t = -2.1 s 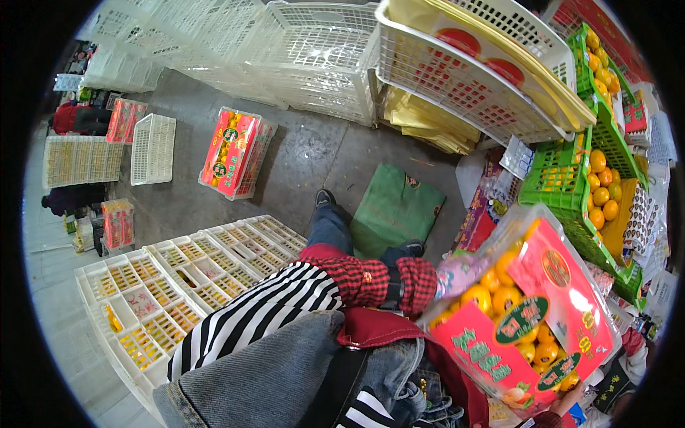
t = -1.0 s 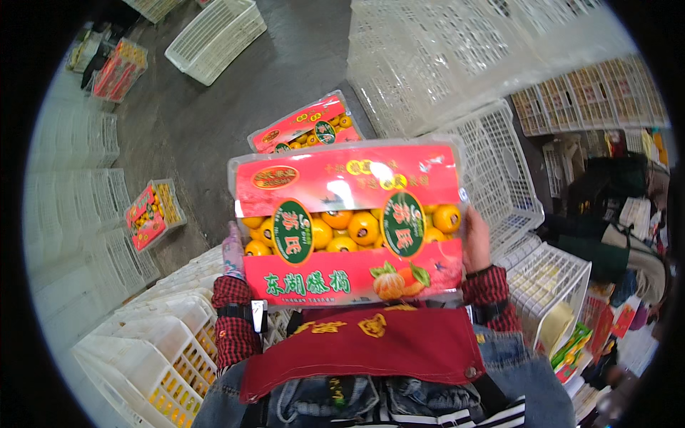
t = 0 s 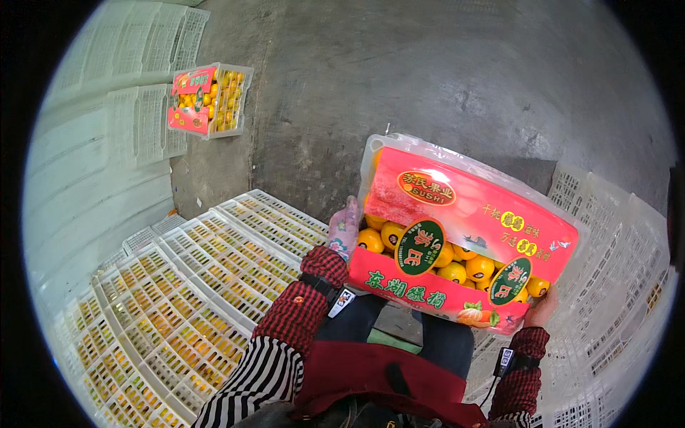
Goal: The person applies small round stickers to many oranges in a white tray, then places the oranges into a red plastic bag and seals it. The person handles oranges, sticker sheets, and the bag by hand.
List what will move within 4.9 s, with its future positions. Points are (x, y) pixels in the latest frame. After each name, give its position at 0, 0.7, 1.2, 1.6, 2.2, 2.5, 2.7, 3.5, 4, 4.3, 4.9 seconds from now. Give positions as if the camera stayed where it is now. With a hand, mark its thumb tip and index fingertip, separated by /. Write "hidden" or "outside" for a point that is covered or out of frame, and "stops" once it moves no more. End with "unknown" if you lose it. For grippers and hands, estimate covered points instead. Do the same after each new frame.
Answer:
packed crate of oranges with red printed cover: (462, 238) (476, 248) (476, 248) (476, 248) (476, 248) (476, 248) (476, 248) (476, 248) hidden hidden hidden
empty translucent white plastic crate: (535, 388) (535, 388) (535, 388) (535, 388) (535, 388) (535, 388) (531, 381) (393, 425) outside outside outside
left hand: (354, 208)/(356, 208) (330, 226)/(321, 218) (355, 324)/(349, 300) (402, 368)/(408, 343) (306, 306)/(294, 292) (338, 337)/(322, 318) (365, 335)/(350, 312) (514, 384)/(519, 367) (471, 419)/(478, 408) outside outside
right hand: (551, 285)/(547, 275) (528, 319)/(537, 306) (503, 395)/(505, 381) (458, 403)/(459, 399) (490, 417)/(481, 393) (492, 384)/(485, 364) (484, 372)/(485, 365) (342, 402)/(343, 391) outside outside outside

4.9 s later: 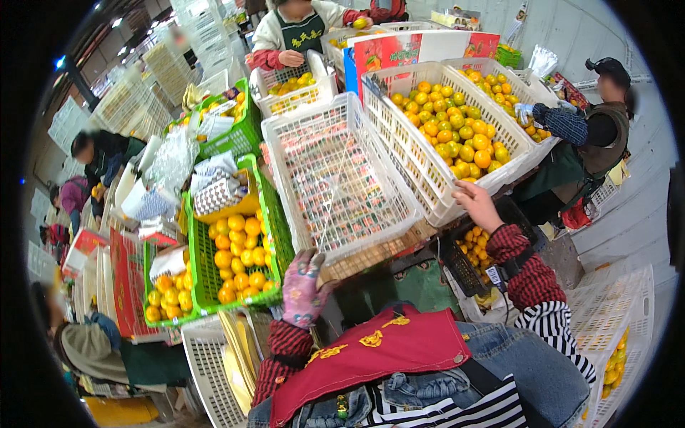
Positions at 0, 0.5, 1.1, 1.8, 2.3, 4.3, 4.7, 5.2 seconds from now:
red printed paper liner with white back: (425, 50) (425, 50) (425, 50) (418, 50) (414, 50) (416, 49) (407, 76) (423, 187)
left hand: (333, 280)/(322, 256) (333, 269)/(328, 268) (329, 282)/(329, 277) (330, 288)/(326, 284) (328, 285)/(323, 278) (324, 289)/(320, 280) (335, 272)/(330, 260) (340, 168)/(337, 170)
right hand: (457, 194)/(456, 182) (424, 79)/(421, 67) (389, 64)/(382, 42) (384, 55)/(381, 52) (375, 62)/(367, 47) (384, 40)/(384, 37) (406, 103)/(408, 94) (460, 277)/(462, 266)

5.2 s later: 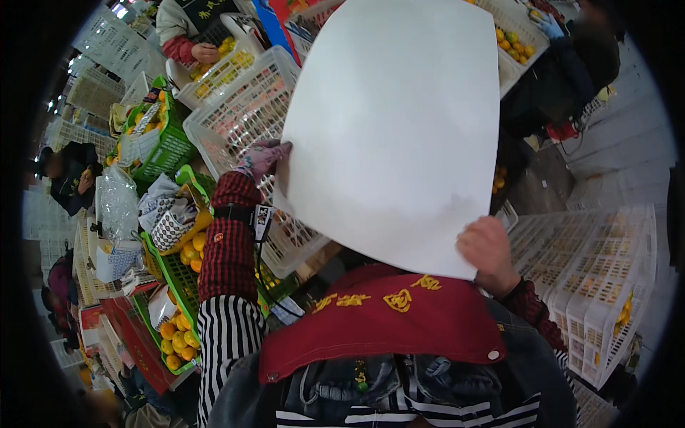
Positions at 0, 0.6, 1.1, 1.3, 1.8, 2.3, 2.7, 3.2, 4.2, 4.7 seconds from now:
red printed paper liner with white back: (394, 139) (441, 154) (456, 142) (462, 134) (436, 83) (448, 108) (448, 95) (442, 93) (440, 101) (444, 148)
left hand: (286, 144)/(284, 144) (307, 166)/(291, 141) (358, 181)/(345, 140) (361, 180)/(364, 161) (453, 208)/(452, 189) (304, 51)/(315, 30) (345, 67)/(331, 66) (323, 132)/(341, 118) (320, 113)/(294, 91) (347, 101)/(349, 90)
right hand: (462, 256)/(462, 244) (553, 209)/(551, 191) (578, 194)/(574, 176) (583, 192)/(576, 180) (478, 184)/(476, 145) (599, 160)/(598, 140) (476, 163)/(470, 115) (518, 134)/(509, 126) (475, 128)/(468, 119) (506, 91)/(508, 47)

